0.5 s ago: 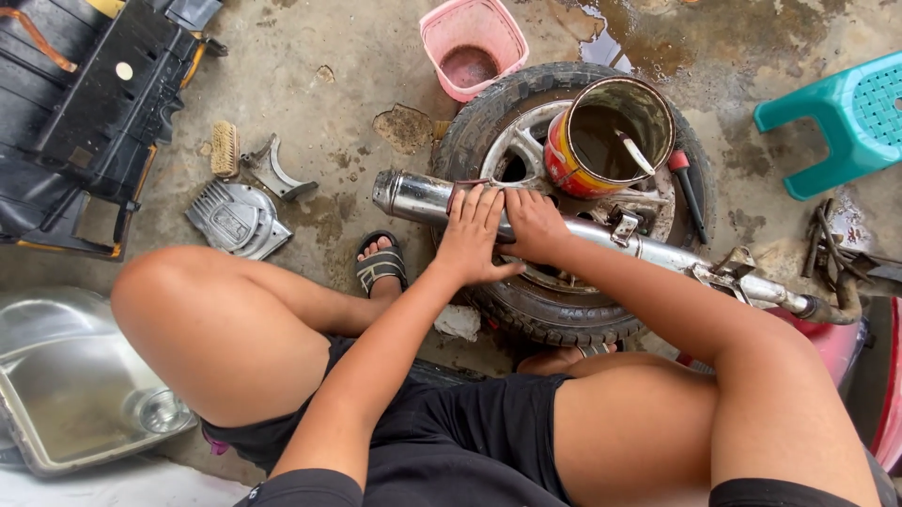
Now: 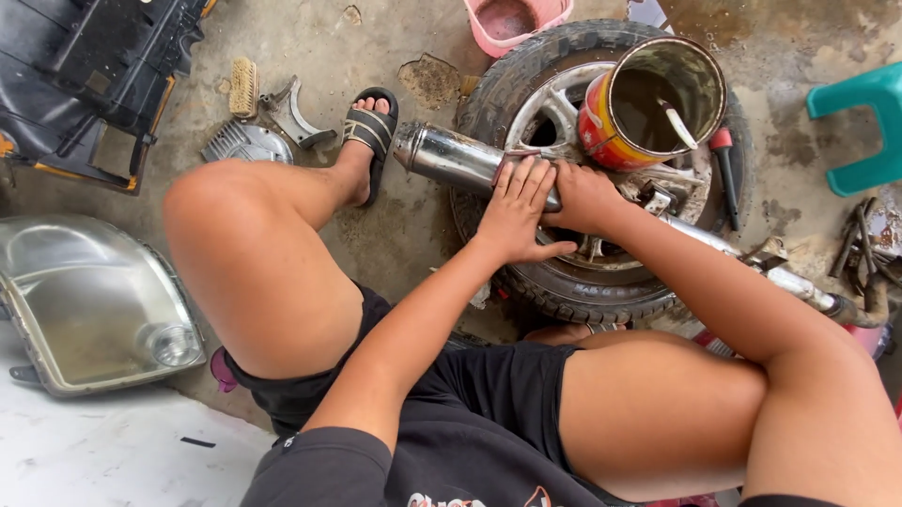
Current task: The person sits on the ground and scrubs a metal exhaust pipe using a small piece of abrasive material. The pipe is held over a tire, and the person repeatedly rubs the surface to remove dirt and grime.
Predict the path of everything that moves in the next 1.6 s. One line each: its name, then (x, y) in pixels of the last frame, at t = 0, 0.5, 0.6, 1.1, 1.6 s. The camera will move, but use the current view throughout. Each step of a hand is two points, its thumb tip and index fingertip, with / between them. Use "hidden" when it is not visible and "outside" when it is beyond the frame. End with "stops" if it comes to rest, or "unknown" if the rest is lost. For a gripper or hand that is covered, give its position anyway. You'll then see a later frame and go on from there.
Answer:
chrome exhaust pipe: (620, 214) (588, 210) (582, 203) (582, 205) (589, 201)
small white-handled brush: (678, 124) (678, 124) (682, 121) (698, 108) (712, 98)
left hand: (572, 250)/(551, 169) (554, 231)/(533, 161) (527, 198)/(497, 143) (517, 204)/(491, 141) (518, 193)/(485, 134)
right hand: (539, 220)/(558, 168) (560, 207)/(576, 179) (592, 141)/(591, 143) (627, 112)/(635, 107) (621, 120)/(649, 122)

